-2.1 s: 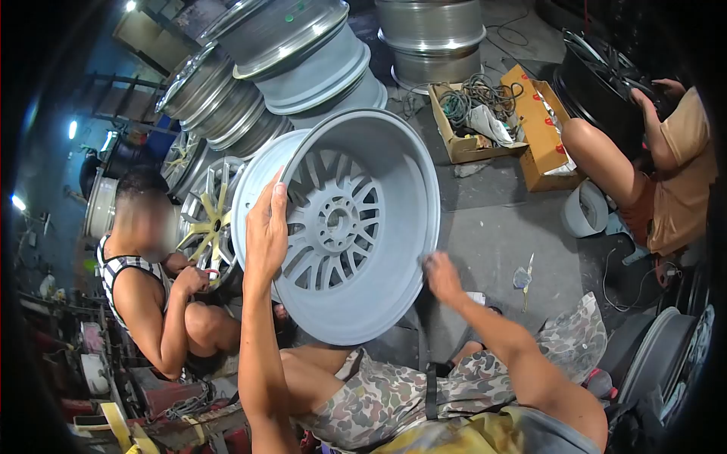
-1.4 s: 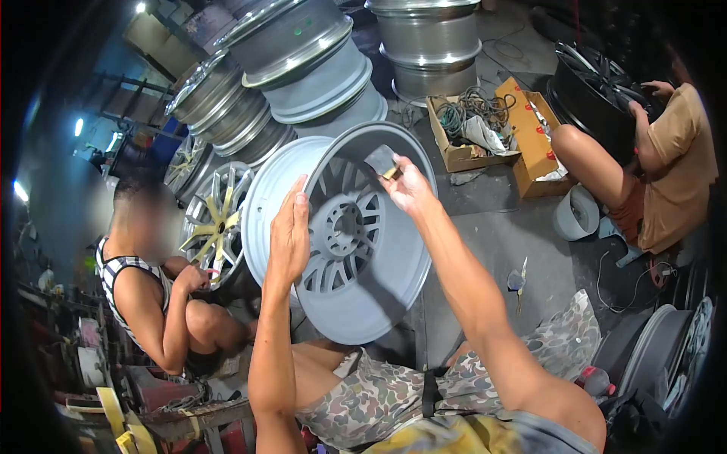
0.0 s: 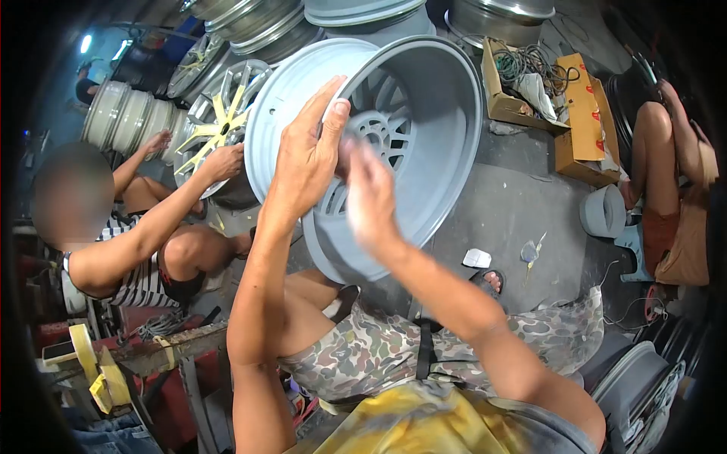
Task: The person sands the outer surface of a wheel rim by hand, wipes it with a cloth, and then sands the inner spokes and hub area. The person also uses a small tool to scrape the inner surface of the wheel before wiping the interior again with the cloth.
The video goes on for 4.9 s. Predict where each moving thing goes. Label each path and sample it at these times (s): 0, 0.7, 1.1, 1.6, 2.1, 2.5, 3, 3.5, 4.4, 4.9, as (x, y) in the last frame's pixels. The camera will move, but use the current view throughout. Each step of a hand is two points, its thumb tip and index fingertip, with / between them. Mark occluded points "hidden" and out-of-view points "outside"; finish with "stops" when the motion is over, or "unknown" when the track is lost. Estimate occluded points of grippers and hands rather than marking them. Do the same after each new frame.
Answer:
grey primed wheel rim: (363, 153) (353, 148) (352, 146) (370, 136) (363, 135) (373, 119) (368, 116) (351, 121) (348, 141) (346, 142)
grey sandpaper piece: (348, 148) (327, 232) (390, 198) (351, 79) (377, 201) (406, 88) (348, 82) (415, 108) (388, 208) (317, 241)
left hand: (347, 102)/(341, 80) (325, 120)/(326, 77) (323, 125)/(327, 76) (341, 95)/(323, 74) (329, 92)/(309, 76) (334, 84)/(317, 67) (333, 90)/(320, 71) (332, 98)/(318, 77) (342, 111)/(334, 77) (332, 103)/(325, 74)
right hand: (339, 159)/(327, 172) (332, 235)/(324, 229) (387, 205)/(387, 202) (325, 99)/(326, 99) (383, 207)/(375, 202) (397, 91)/(400, 91) (351, 103)/(349, 102) (412, 110)/(410, 103) (389, 215)/(382, 202) (322, 229)/(310, 201)

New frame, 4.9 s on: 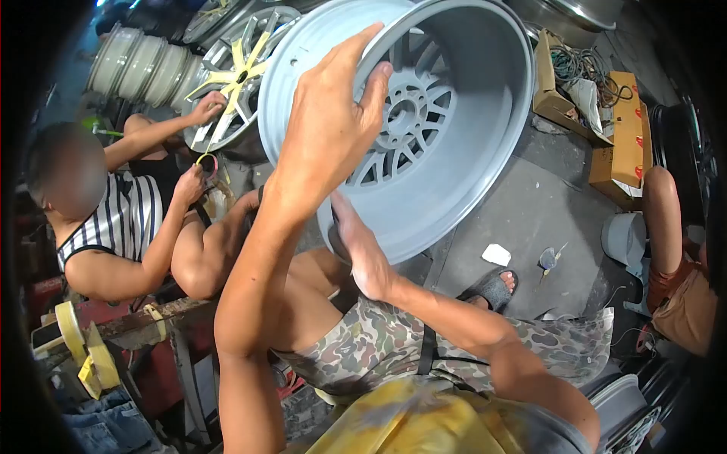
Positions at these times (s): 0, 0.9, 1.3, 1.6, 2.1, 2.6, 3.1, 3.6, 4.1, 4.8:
grey primed wheel rim: (395, 125) (395, 126) (397, 132) (399, 133) (401, 131) (404, 130) (405, 125) (404, 125) (399, 128) (406, 135)
grey sandpaper piece: (337, 233) (377, 235) (425, 236) (393, 249) (396, 239) (405, 217) (363, 238) (366, 221) (528, 65) (421, 250)
left hand: (386, 72)/(380, 32) (381, 71)/(371, 37) (403, 75)/(390, 38) (416, 86)/(406, 48) (406, 85)/(400, 47) (413, 83)/(405, 47) (411, 79)/(406, 37) (422, 70)/(394, 38) (381, 100)/(392, 41) (487, 130)/(467, 69)
right hand: (347, 222)/(334, 181) (384, 263)/(382, 232) (430, 244)/(423, 231) (405, 254)/(392, 244) (405, 243)/(389, 228) (407, 219)/(394, 210) (373, 242)/(364, 226) (378, 215)/(367, 208) (530, 76)/(530, 59) (437, 245)/(430, 241)

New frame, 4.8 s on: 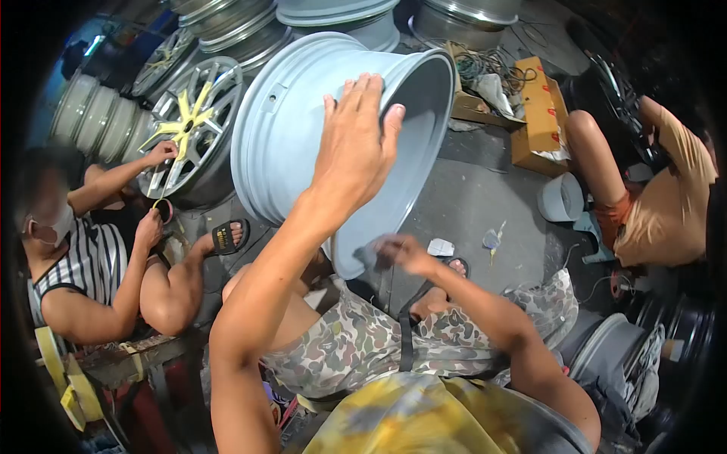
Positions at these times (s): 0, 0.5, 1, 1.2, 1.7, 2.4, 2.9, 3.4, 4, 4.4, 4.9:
grey primed wheel rim: (341, 150) (350, 158) (356, 155) (356, 155) (356, 155) (363, 153) (337, 145) (344, 149) (352, 148) stops
grey sandpaper piece: (373, 251) (484, 230) stops
small white cloth: (441, 247) (441, 247) (442, 245) (443, 241) (445, 237) (450, 237) (464, 236) (464, 236) (460, 239) (445, 188) hidden
left hand: (396, 109)/(376, 75) (288, 92)/(274, 73) (230, 294)/(225, 292) (274, 313)/(266, 311) (272, 302)/(258, 300) (327, 62)/(293, 66) (284, 43)/(258, 50) (296, 42)/(266, 50) (307, 41)/(279, 47) (305, 39)/(276, 44) (303, 46)/(274, 52)
right hand: (385, 243)/(379, 241) (479, 230)/(483, 220) (439, 247)/(441, 237) (440, 244)/(443, 235) (433, 237)/(441, 233) (439, 239)/(444, 237) (399, 217)/(403, 201) (380, 105)/(329, 103) (441, 245)/(449, 233) (434, 191)/(437, 191) (367, 80)/(368, 69)

